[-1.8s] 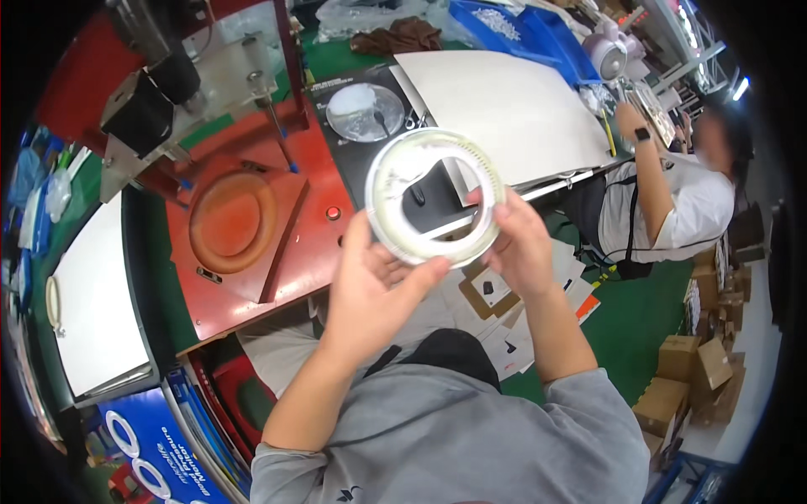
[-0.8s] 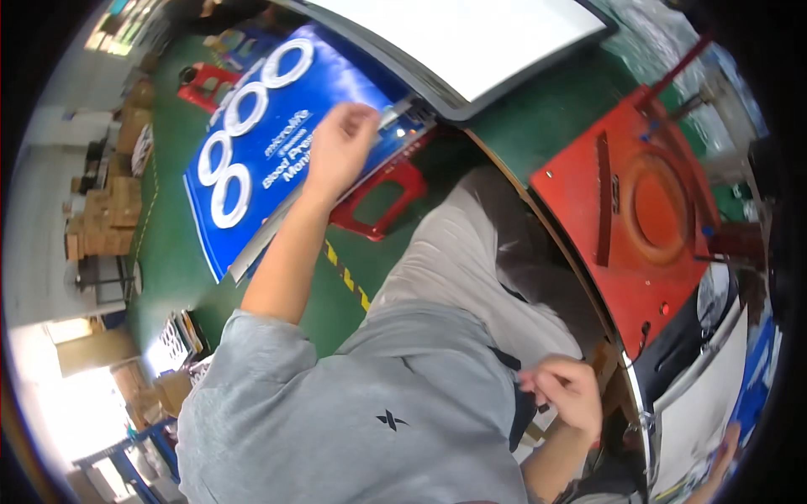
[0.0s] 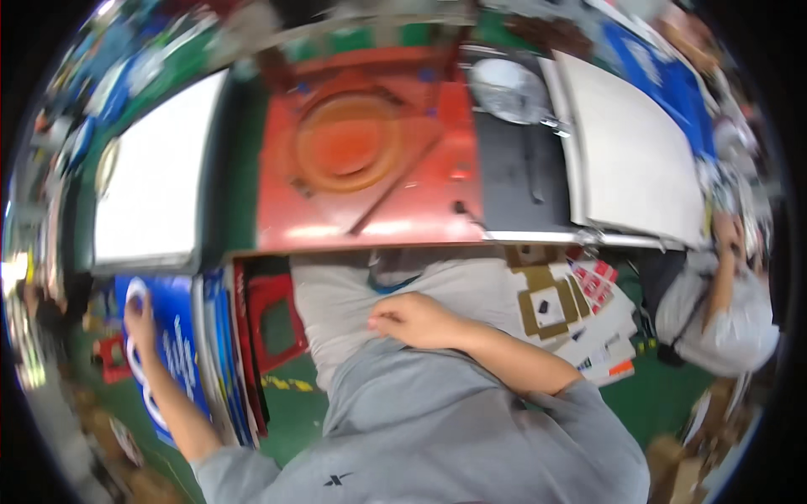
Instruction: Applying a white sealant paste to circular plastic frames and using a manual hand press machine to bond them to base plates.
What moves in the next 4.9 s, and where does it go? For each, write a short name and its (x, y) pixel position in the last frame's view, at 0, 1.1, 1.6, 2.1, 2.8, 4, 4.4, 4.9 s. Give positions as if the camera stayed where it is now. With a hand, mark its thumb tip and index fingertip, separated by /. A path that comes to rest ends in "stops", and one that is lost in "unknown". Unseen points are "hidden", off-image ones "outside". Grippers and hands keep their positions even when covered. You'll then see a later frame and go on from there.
white ring-shaped base plate: (136, 300) (347, 138) stops
beige toothed ring with gray strap: (107, 166) (107, 166) (107, 166) (107, 166) (112, 160) (190, 257) (376, 278) (429, 269)
left hand: (146, 294)/(139, 293) (326, 196)/(337, 160) (138, 321)/(125, 325) (100, 231)/(91, 229) (110, 170)/(98, 181) (159, 245)/(147, 229) (325, 309)/(306, 253) (377, 310)/(378, 278)
right hand: (372, 324)/(375, 326) (377, 333)/(377, 336) (374, 321)/(378, 327) (366, 326)/(369, 326) (361, 324)/(368, 323) (287, 329)/(280, 257) (395, 288)/(388, 255) (461, 262)/(455, 243)

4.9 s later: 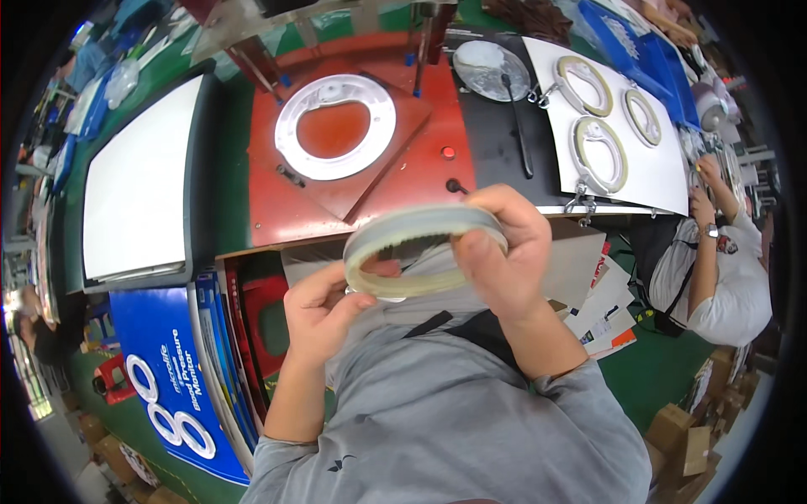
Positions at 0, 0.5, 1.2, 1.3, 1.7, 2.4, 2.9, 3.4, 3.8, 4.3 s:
beige toothed ring with gray strap: (425, 249) (412, 224) (369, 222) (365, 223) (368, 264) (412, 302) (409, 316) (426, 300) (364, 275) (360, 184)
black toothbrush: (520, 126) (520, 126) (506, 66) (501, 67) (538, 99) (465, 219) (494, 259) (555, 187) (521, 128) (521, 128)
left hand: (375, 298)/(373, 265) (353, 270)/(341, 235) (322, 257)/(310, 228) (318, 256)/(308, 230) (301, 275)/(294, 243) (313, 272)/(319, 239) (327, 299)/(324, 267) (360, 324)/(374, 297) (273, 283)/(276, 253) (281, 202)/(276, 181)
right hand: (459, 237)/(451, 219) (524, 134)/(541, 118) (523, 85)/(528, 88) (519, 82)/(524, 85) (569, 127)/(559, 122) (532, 229)/(517, 201) (577, 271)/(555, 240) (603, 193)/(581, 186) (534, 146)/(532, 119) (430, 191)/(438, 170)

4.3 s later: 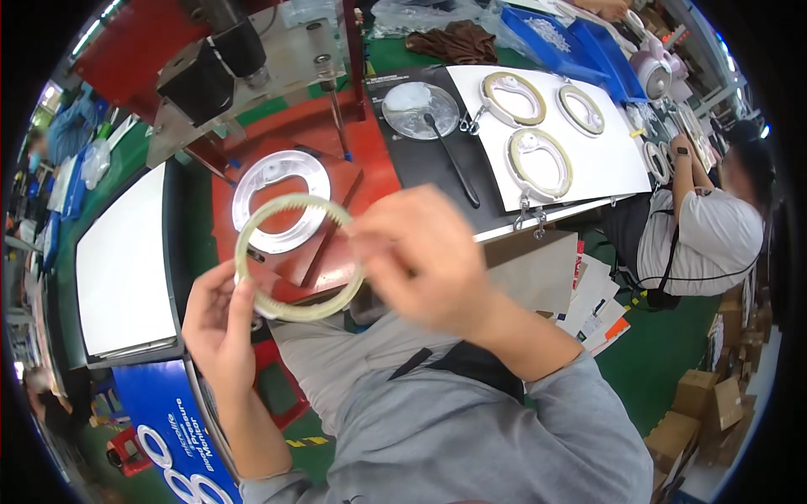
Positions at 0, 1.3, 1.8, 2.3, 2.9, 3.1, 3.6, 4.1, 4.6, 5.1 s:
beige toothed ring with gray strap: (300, 257) (272, 174) (276, 182) (260, 188) (281, 182) (281, 182) (281, 182) (277, 179) (273, 187) (270, 182)
left hand: (243, 281)/(237, 262) (273, 220)/(262, 201) (307, 193)/(284, 172) (315, 186)/(296, 168) (238, 263)/(225, 247) (240, 262)/(231, 247) (241, 260)/(229, 247) (267, 250)/(256, 237) (277, 260)/(273, 251) (258, 249)/(253, 243)
right hand: (358, 252)/(360, 232) outside unknown

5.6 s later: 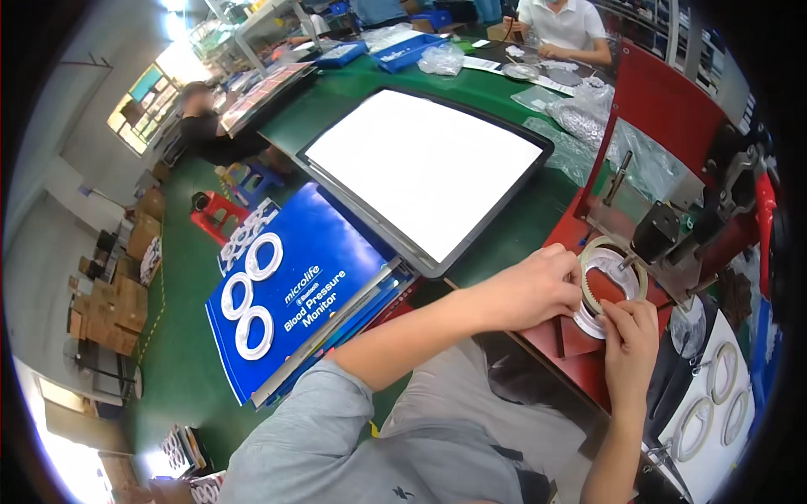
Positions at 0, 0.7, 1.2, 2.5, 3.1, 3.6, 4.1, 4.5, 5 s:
white ring-shaped base plate: (607, 292) (607, 292) (607, 292) (607, 292) (607, 292) (598, 289) (580, 359) (636, 401) (710, 472)
beige toothed ring with gray strap: (612, 277) (610, 283) (604, 291) (601, 287) (605, 291) (599, 284) (582, 357) (638, 403) (711, 471)
left hand: (569, 315)/(570, 307) (559, 308)/(570, 297) (565, 284)/(567, 274) (581, 277)/(588, 263) (594, 272)/(585, 247) (593, 273)/(571, 263) (562, 338)/(566, 335) (579, 426)/(606, 364) (561, 490)/(593, 470)
right hand: (605, 322)/(609, 304) (595, 318)/(601, 306) (584, 318)/(591, 310) (597, 293)/(634, 266) unknown

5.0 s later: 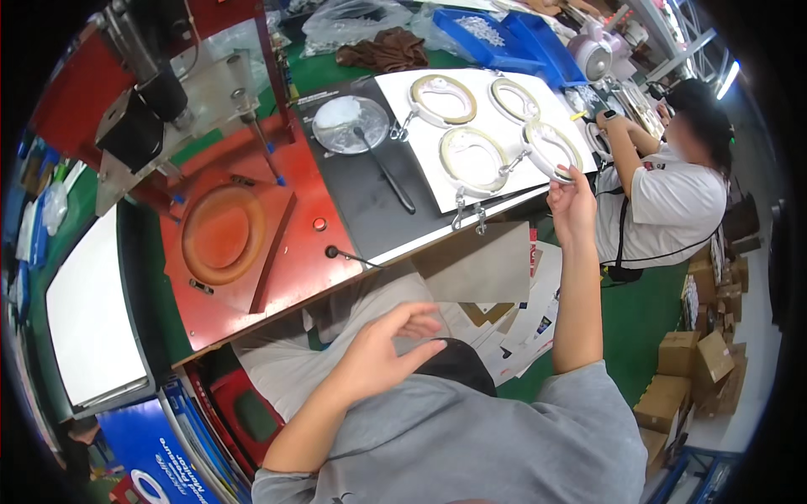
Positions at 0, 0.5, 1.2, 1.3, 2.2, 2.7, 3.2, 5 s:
white ring-shaped base plate: (148, 486) (148, 486) (148, 486) (148, 491) (126, 429) (224, 234) stops
large white sheet: (91, 315) (91, 315) (91, 315) (91, 315) (91, 315) (91, 315) (91, 315) (198, 310)
left hand: (436, 347)/(434, 304) (379, 349)/(378, 331) (174, 472)/(166, 475) (169, 477)/(157, 485) (148, 427)/(125, 408) (250, 276)/(236, 247) (115, 341)/(92, 337) (116, 439)/(108, 432)
right hand: (569, 167)/(554, 164) (557, 174)/(569, 178) (322, 401)/(308, 397) (324, 388)/(313, 384) (321, 390)/(318, 388) (326, 385)/(324, 383) (321, 394)/(319, 392) (418, 276)/(401, 248)

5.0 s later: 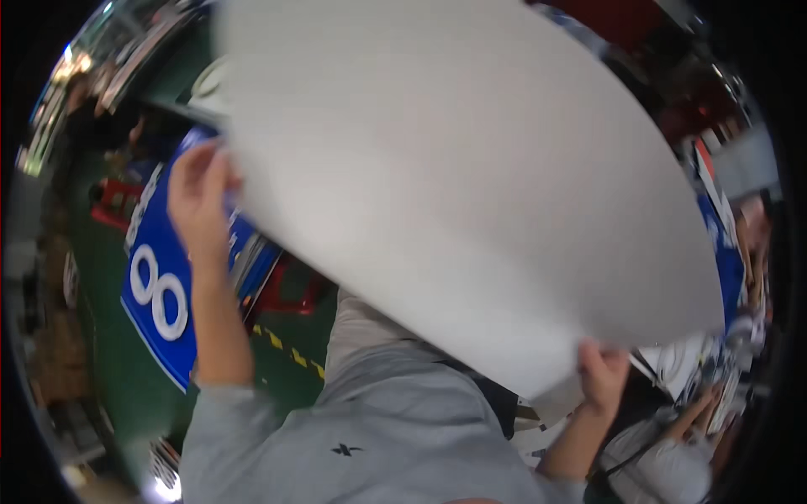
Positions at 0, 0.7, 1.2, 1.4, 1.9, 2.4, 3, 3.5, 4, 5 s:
black toothbrush: (615, 266) (615, 266) (615, 266) (615, 266) (615, 266) (615, 266) (615, 266) (609, 253) (630, 215) (606, 310)
large white sheet: (460, 189) (537, 471) (530, 410) (533, 395) (593, 383) (593, 383) (593, 383) (593, 383) (593, 383) hidden
beige toothed ring with gray strap: hidden (312, 113) (321, 116) (321, 115) (307, 125) (468, 303) (543, 311) (504, 257) (495, 255) (560, 332)
left hand: (218, 159)/(215, 146) (326, 98)/(348, 87) (332, 101)/(347, 91) (331, 98)/(347, 89) (281, 89)/(290, 64) (422, 287)/(432, 259) (479, 316)/(495, 286) (462, 260)/(472, 233) (458, 257)/(467, 231) (528, 284)/(553, 258)
right hand: (581, 340)/(586, 313) outside (527, 461)/(523, 459) (513, 443)/(513, 448) (504, 357)/(499, 348) (498, 303)/(495, 294) (574, 309)/(581, 300) (598, 269)/(612, 273) (633, 229)/(633, 237) (626, 337)/(624, 315)

